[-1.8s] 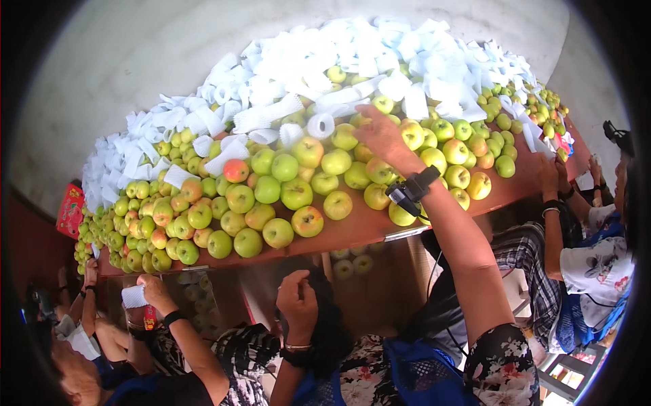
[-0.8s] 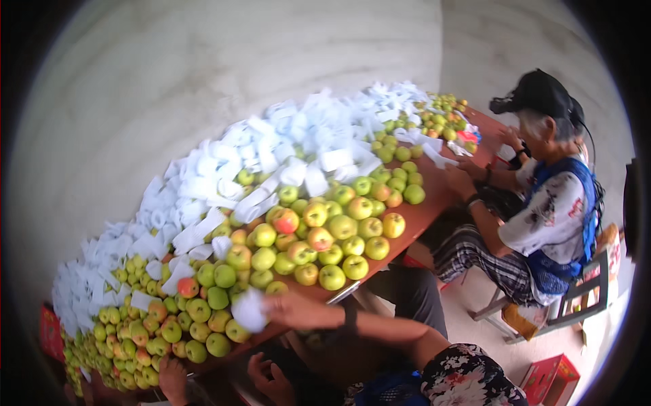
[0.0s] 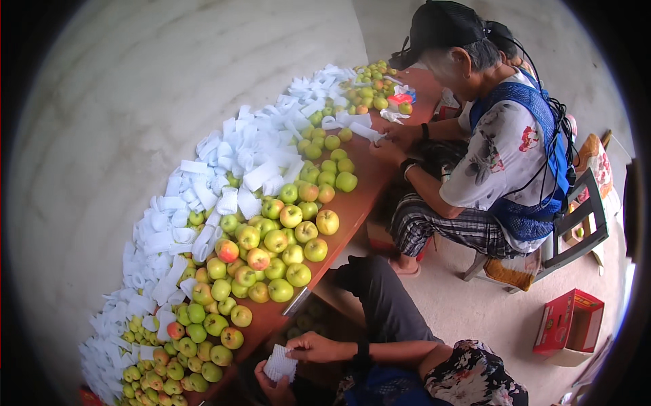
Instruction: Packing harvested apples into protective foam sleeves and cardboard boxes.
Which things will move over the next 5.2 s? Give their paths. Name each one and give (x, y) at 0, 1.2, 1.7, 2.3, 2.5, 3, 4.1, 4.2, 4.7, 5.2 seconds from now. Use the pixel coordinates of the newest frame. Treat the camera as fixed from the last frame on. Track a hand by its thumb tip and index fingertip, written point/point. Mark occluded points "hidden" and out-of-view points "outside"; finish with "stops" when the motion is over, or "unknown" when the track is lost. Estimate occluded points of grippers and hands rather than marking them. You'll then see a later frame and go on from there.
white foam net sleeve: (281, 364) (285, 348) (293, 358) (301, 357) (303, 355) (301, 338) (290, 363) (289, 361) (284, 357) (284, 366)
left hand: (286, 378)/(266, 364) (307, 381)/(294, 372) (311, 370)/(306, 358) (317, 366)/(320, 365) (319, 367)/(326, 367) (307, 376)/(288, 355) (286, 368)/(275, 360) (278, 370)/(265, 364) (287, 372)/(284, 361) (296, 373)/(287, 361)
right hand: (288, 357)/(294, 359) (290, 334)/(290, 333) (294, 348)/(279, 321) (289, 355)/(285, 356) (291, 348)/(287, 352) (295, 320)/(288, 325) (296, 357)/(280, 334) (297, 354)/(281, 332) (296, 352)/(279, 329) (291, 357)/(277, 344)

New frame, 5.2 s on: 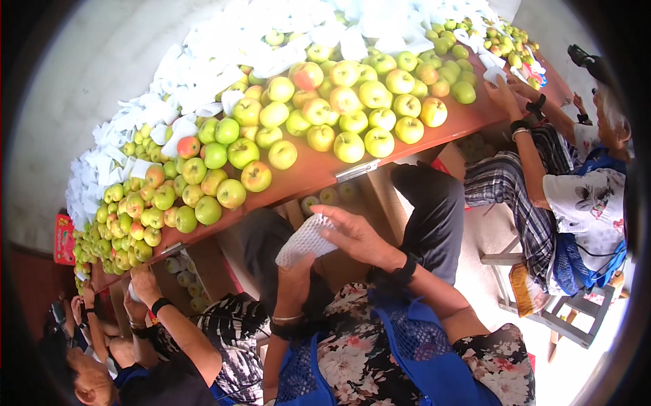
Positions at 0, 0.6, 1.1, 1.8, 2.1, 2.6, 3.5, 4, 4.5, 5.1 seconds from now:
white foam net sleeve: (306, 241) (293, 242) (279, 242) (301, 222) (315, 236) (308, 233) (309, 239) (314, 239) (310, 213) (291, 204)
yellow-green apple: (378, 142) (378, 142) (378, 142) (391, 151) (360, 196) (349, 204) (340, 217) (344, 212) (329, 226) (304, 245)
left hand: (312, 254)/(309, 234) (292, 249)/(294, 229) (276, 251)/(278, 228) (281, 249)/(291, 226) (298, 256)/(306, 234) (300, 254)/(306, 231) (313, 260)/(311, 239) (314, 260)/(312, 239) (323, 248)/(303, 213) (318, 264)/(285, 226)
right hand: (323, 234)/(313, 209) (332, 217)/(330, 189) (376, 160)/(395, 134) (375, 164)/(396, 139) (356, 219)/(362, 170) (346, 228)/(350, 178) (347, 226)/(338, 193) (353, 217)/(340, 190) (326, 246)/(335, 206) (334, 252)/(326, 208)

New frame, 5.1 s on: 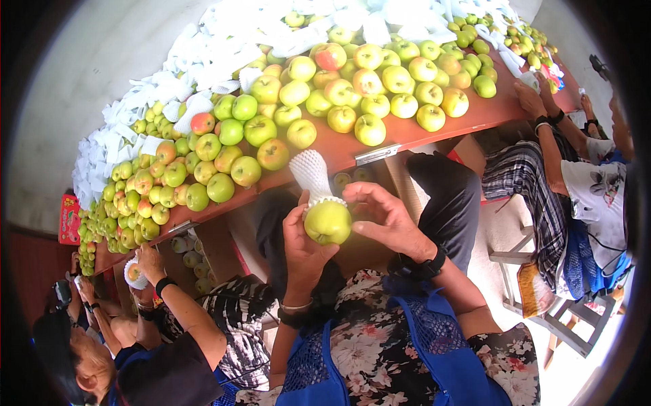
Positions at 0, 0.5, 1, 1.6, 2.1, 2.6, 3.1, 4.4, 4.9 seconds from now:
white foam net sleeve: (314, 180) (327, 179) (330, 180) (327, 182) (323, 179) (330, 182) (332, 186) stops
yellow-green apple: (328, 221) (338, 222) (333, 217) (333, 215) (329, 214) (331, 216) (335, 216) (330, 207) (331, 208)
left hand: (338, 244)/(306, 203) (349, 250)/(316, 214) (344, 240)/(311, 211) (342, 238)/(308, 212) (342, 234)/(304, 214) (345, 235)/(299, 204) (344, 236)/(313, 203) (337, 226)/(305, 211) (342, 222)/(313, 199)
right hand: (356, 231)/(350, 186) (344, 247)/(353, 208) (339, 239)/(357, 209) (338, 232)/(350, 203) (338, 233)/(354, 202) (341, 235)/(352, 204) (345, 233)/(349, 198) (340, 226)/(346, 197) (342, 222)/(350, 197)

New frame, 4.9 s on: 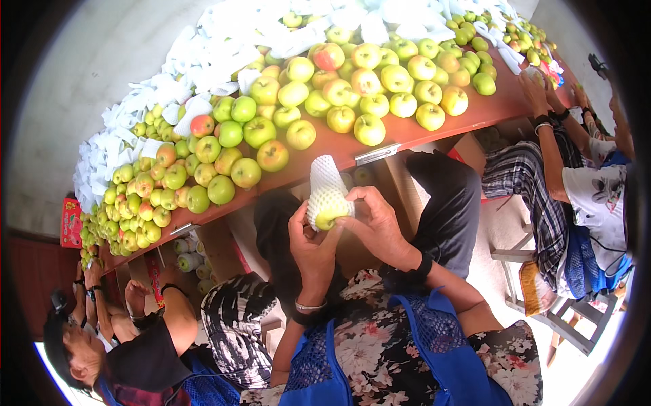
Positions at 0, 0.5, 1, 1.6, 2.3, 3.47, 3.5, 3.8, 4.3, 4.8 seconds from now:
white foam net sleeve: (328, 191) (327, 190) (336, 201) (333, 236) (334, 246) (336, 232) (336, 232) (338, 229) stops
yellow-green apple: (330, 210) (329, 207) (349, 202) (326, 220) (330, 225) (336, 225) stops
left hand: (340, 224)/(311, 200) (335, 224)/(309, 203) (334, 245)/(291, 201) (323, 224)/(321, 204) (313, 215)/(325, 210) (357, 247)/(295, 197) (359, 248)/(297, 197) (358, 244)/(302, 199) (355, 242)/(310, 200) (367, 247)/(323, 191)
right hand: (340, 224)/(348, 199) (336, 224)/(342, 188) (358, 198)/(353, 186) (356, 230)/(350, 205) (346, 238)/(351, 228) (341, 256)/(335, 201) (337, 259)/(332, 203) (336, 257)/(335, 201) (334, 253)/(332, 198) (346, 237)/(335, 199)

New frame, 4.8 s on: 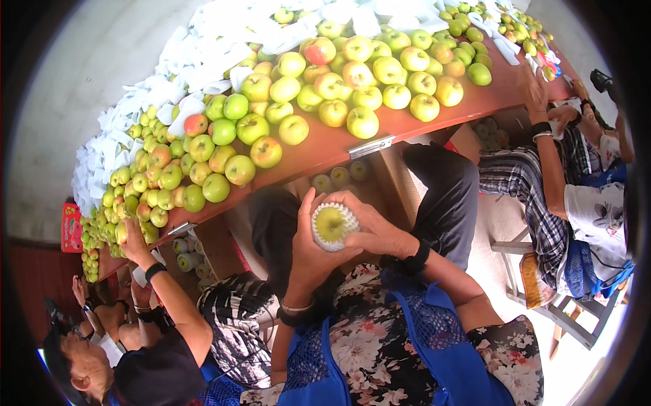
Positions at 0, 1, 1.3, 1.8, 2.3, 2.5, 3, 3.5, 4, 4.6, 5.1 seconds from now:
white foam net sleeve: (334, 226) (299, 214) (312, 215) (318, 218) (321, 224) (322, 224) (316, 226) (290, 212) (296, 214) (333, 219) (350, 210)
yellow-green apple: (332, 224) (286, 215) (299, 215) (310, 222) (313, 228) (315, 228) (313, 232) (286, 217) (292, 215) (335, 223) (350, 212)
left hand: (360, 247)/(316, 192) (280, 224)/(280, 197) (298, 231)/(290, 196) (337, 240)/(300, 196) (330, 255)/(307, 204) (329, 255)/(309, 205) (338, 242)/(299, 211) (318, 216)/(271, 204) (294, 232)/(284, 198) (348, 242)/(324, 197) (312, 222)/(316, 201)
right hand: (338, 239)/(327, 200) (345, 218)/(345, 221) (346, 205)/(334, 205) (343, 200)/(336, 202) (339, 213)/(331, 202) (337, 215)/(329, 206) (339, 213)/(338, 206) (326, 243)/(319, 218) (352, 199)/(348, 187) (340, 218)/(330, 194) (364, 228)/(344, 179)

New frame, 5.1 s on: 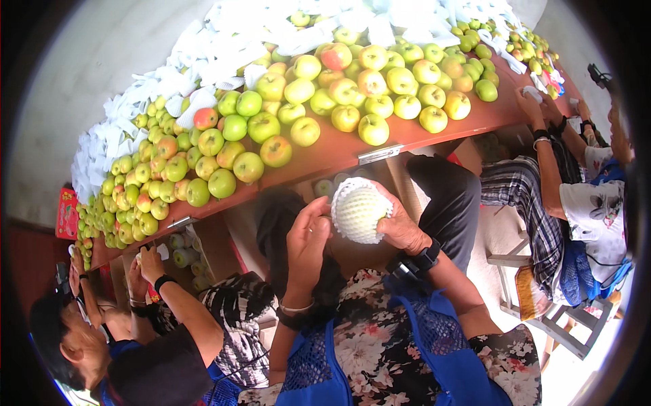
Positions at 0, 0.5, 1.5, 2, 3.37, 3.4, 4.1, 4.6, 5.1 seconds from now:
white foam net sleeve: (360, 210) (354, 226) (357, 208) (344, 210) (339, 215) (341, 214) (340, 216) (342, 221) (341, 224)
yellow-green apple: (360, 212) (355, 228) (358, 208) (347, 210) (339, 212) (342, 211) (342, 214) (345, 220) (343, 222)
left hand: (322, 219)/(327, 200) (328, 219)/(327, 211) (294, 214)/(301, 202) (340, 220)/(339, 201) (315, 210)/(331, 198) (316, 210)/(332, 198) (347, 229)/(331, 201) (317, 213)/(327, 202) (318, 213)/(338, 207)
right hand: (375, 227)/(355, 180) (360, 250)/(345, 201) (369, 192)/(350, 195) (345, 208)/(353, 195) (351, 227)/(348, 186) (347, 234)/(344, 189) (347, 243)/(349, 189) (345, 240)/(340, 201) (346, 243)/(338, 204)

